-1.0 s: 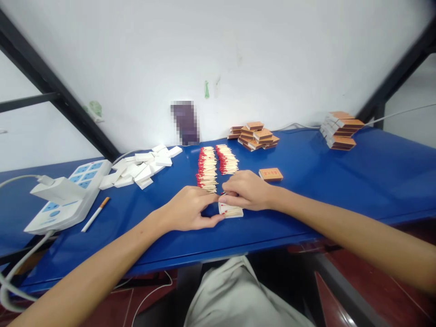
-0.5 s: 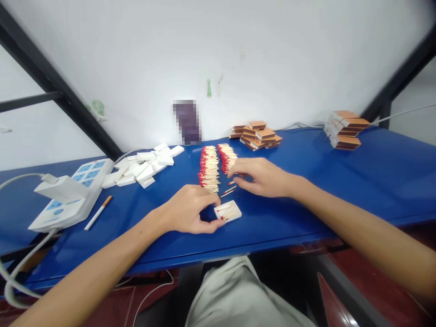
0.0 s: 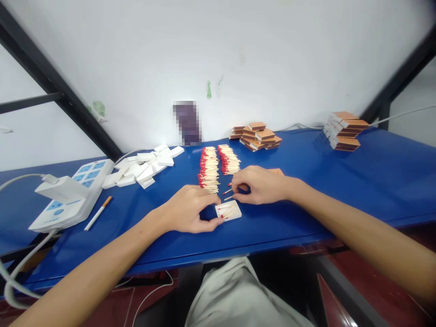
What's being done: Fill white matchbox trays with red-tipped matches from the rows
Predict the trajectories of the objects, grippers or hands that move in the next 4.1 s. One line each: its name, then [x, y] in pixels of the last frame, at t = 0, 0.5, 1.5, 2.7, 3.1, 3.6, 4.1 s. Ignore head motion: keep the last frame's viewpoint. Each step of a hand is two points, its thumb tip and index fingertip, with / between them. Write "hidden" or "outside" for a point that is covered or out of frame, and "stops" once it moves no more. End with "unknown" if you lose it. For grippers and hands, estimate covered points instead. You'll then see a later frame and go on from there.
small bunch of red-tipped matches: [230, 192] [231, 191] [232, 192] [235, 186] [236, 186] [240, 186] [230, 180]
left hand: [221, 219]/[220, 209] [216, 222]/[219, 213] [216, 223]/[219, 215] [218, 222]/[219, 211] [220, 220]/[219, 209] [222, 213]/[225, 201] [219, 200]/[213, 199]
right hand: [237, 196]/[242, 198] [238, 200]/[245, 203] [241, 195]/[240, 199] [236, 187]/[240, 189] [240, 189]/[244, 191] [244, 191]/[249, 191] [233, 184]/[239, 186]

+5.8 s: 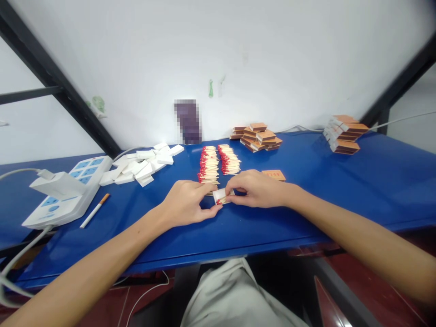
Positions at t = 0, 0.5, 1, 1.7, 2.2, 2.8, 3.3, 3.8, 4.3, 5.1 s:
right hand: [228, 200]/[229, 200] [232, 199]/[228, 202] [236, 199]/[226, 205] [244, 173]/[240, 175] [239, 178]/[231, 175] [238, 178]/[230, 173] [238, 178]/[232, 176] [239, 180]/[236, 180] [236, 179]/[236, 177] [242, 183]/[240, 184]

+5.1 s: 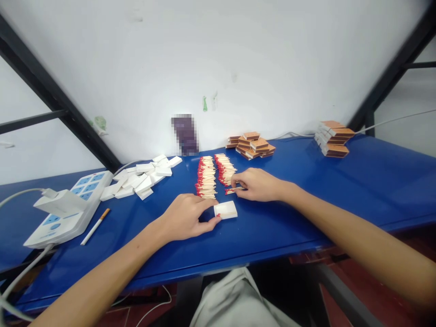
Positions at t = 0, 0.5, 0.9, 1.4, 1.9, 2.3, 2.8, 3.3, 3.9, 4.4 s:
right hand: [239, 191]/[237, 192] [236, 190]/[235, 192] [234, 190]/[237, 192] [232, 188]/[234, 189] [234, 188]/[232, 187] [234, 188]/[236, 190] [234, 189]/[238, 192] [231, 196]/[233, 189] stops

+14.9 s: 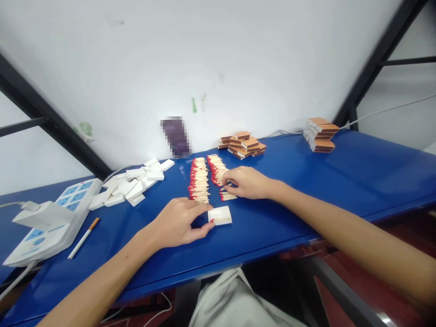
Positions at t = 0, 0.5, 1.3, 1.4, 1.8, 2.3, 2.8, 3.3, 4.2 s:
right hand: [227, 187]/[226, 188] [227, 188]/[229, 190] [229, 200]/[229, 194] [229, 200]/[230, 195] [230, 200]/[231, 195] [234, 199]/[234, 194] [235, 198]/[236, 195] [236, 198]/[235, 196] [234, 197]/[233, 198]

